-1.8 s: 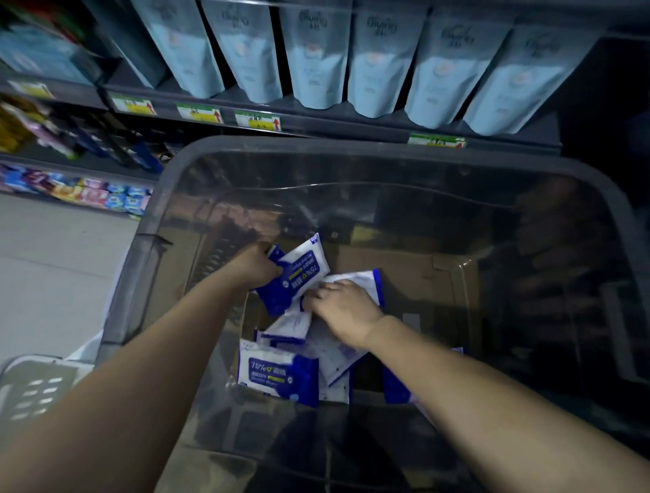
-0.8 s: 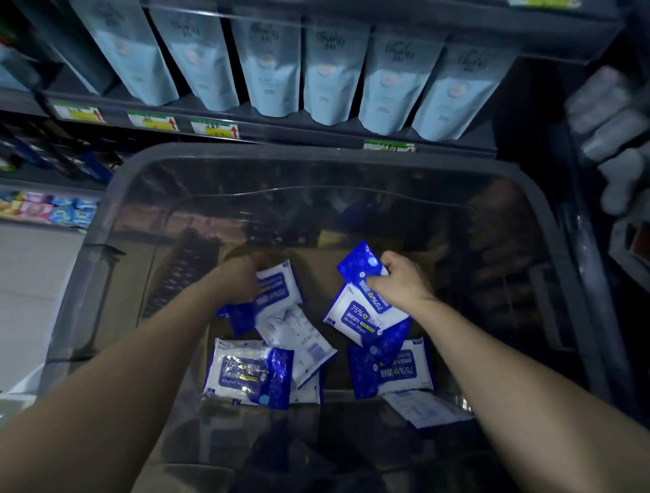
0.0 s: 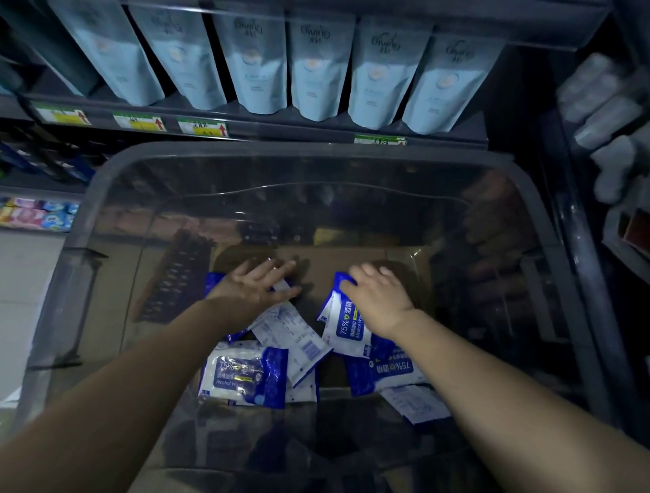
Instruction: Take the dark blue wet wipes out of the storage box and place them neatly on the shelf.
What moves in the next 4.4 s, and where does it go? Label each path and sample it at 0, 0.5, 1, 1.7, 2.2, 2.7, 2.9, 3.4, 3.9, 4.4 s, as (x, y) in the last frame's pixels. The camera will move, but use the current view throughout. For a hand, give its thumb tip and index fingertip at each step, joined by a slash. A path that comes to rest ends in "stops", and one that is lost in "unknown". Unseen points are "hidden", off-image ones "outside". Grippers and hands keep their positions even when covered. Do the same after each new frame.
bunch of dark blue wet wipe packs: (239, 302) (243, 305) (244, 305) (256, 308) (298, 277) (424, 336) outside hidden hidden hidden
bunch of dark blue wet wipe packs: (350, 317) (361, 316) (363, 314) (354, 317) (369, 257) (603, 343) outside hidden hidden hidden
left hand: (252, 304)/(301, 280) (230, 305)/(247, 280) (240, 289)/(250, 277) (261, 296)/(274, 278) (304, 271)/(291, 248) (409, 285)/(417, 263) (572, 404)/(587, 369) unknown
right hand: (365, 302)/(342, 280) (354, 317)/(366, 308) (363, 307)/(373, 303) (354, 337)/(365, 316) (363, 262)/(378, 254) (583, 324)/(606, 326) outside unknown

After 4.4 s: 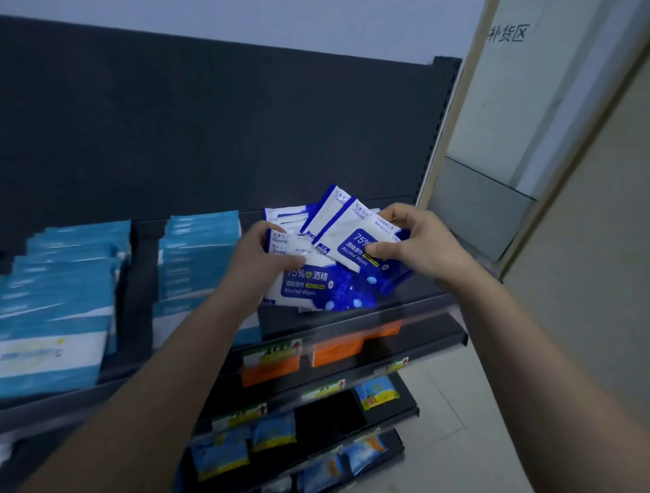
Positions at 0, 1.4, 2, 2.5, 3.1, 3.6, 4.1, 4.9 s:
bunch of dark blue wet wipe packs: (310, 276) (414, 229) (423, 231) hidden hidden hidden hidden hidden
bunch of dark blue wet wipe packs: (357, 240) (435, 252) (436, 252) hidden hidden hidden hidden hidden
left hand: (306, 257)/(289, 238) (393, 228)/(381, 237) (314, 259)/(293, 251) outside unknown
right hand: (363, 249)/(374, 234) (425, 256)/(415, 237) (349, 245)/(336, 223) (148, 460)/(104, 432) unknown

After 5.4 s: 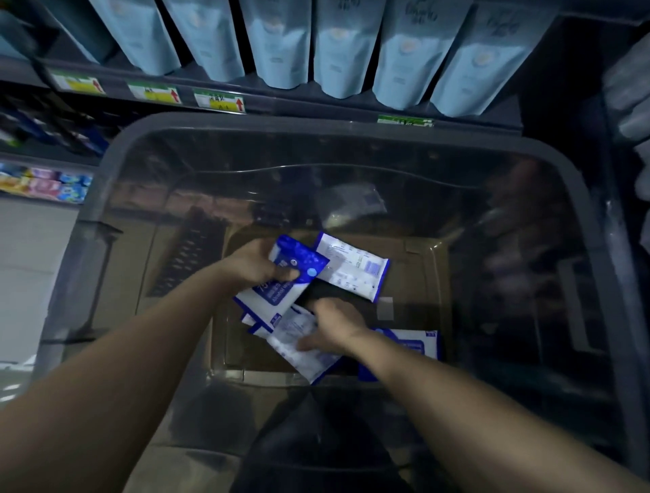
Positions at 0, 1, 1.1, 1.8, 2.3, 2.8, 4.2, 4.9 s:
bunch of dark blue wet wipe packs: (281, 280) (289, 288) (284, 294) (269, 300) (259, 314) (259, 318) (261, 297) (281, 287)
bunch of dark blue wet wipe packs: (351, 266) (339, 271) (335, 272) (332, 287) (339, 280) (352, 291) (350, 341) (379, 301)
left hand: (298, 276)/(296, 263) (292, 295)/(286, 252) (291, 301)/(277, 269) (309, 289)/(311, 246) (289, 271)/(294, 264) (304, 289)/(295, 280) (265, 287)/(270, 270) (306, 292)/(290, 284)
right hand: (298, 340)/(308, 318) (343, 290)/(353, 255) (341, 288)/(355, 262) (341, 299)/(357, 281) (346, 295)/(367, 292) (361, 285)/(373, 282) (343, 347)/(342, 307) (356, 280)/(380, 271)

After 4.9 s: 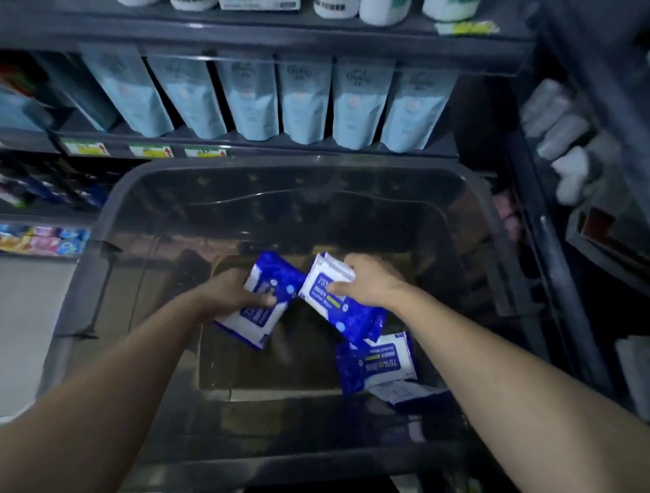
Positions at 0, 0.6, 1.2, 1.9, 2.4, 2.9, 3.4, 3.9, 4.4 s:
bunch of dark blue wet wipe packs: (260, 299) (504, 309) hidden hidden hidden hidden hidden hidden hidden
bunch of dark blue wet wipe packs: (342, 300) outside hidden hidden hidden hidden hidden hidden hidden
left hand: (281, 301)/(268, 298) (484, 305)/(501, 304) unknown
right hand: (325, 287)/(346, 278) (640, 377)/outside unknown

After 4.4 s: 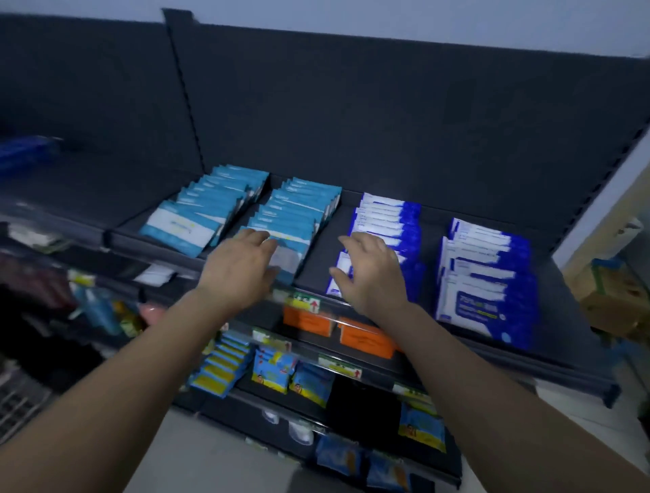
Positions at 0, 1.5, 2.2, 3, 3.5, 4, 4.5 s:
left hand: (278, 266)/(272, 240) outside outside outside outside outside outside
right hand: (334, 274)/(343, 249) outside outside outside outside outside outside

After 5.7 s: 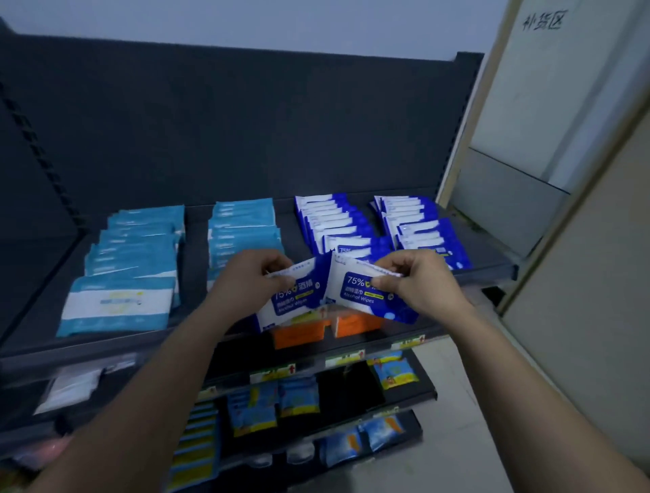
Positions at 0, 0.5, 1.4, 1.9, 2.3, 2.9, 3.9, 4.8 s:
bunch of dark blue wet wipe packs: (355, 259) (355, 259) (355, 259) (360, 241) (348, 243) (345, 246) (340, 251) (343, 246)
dark blue wet wipe pack: (295, 293) (359, 268) (350, 269) (354, 274) (348, 278) (349, 281) stops
dark blue wet wipe pack: (372, 289) (439, 251) (440, 250) (448, 253) stops
left hand: (292, 278)/(295, 275) (364, 246)/(363, 239) (365, 264)/(368, 232) (366, 277)/(342, 234) (352, 267)/(338, 231) (351, 249)/(327, 233) (315, 211)/(310, 212) (337, 237)/(326, 250)
right hand: (371, 282)/(371, 275) (435, 245)/(435, 241) (434, 251)/(426, 232) (392, 248)/(381, 222) (362, 273)/(358, 224) (355, 255)/(344, 236) (342, 209)/(344, 200) (351, 249)/(358, 246)

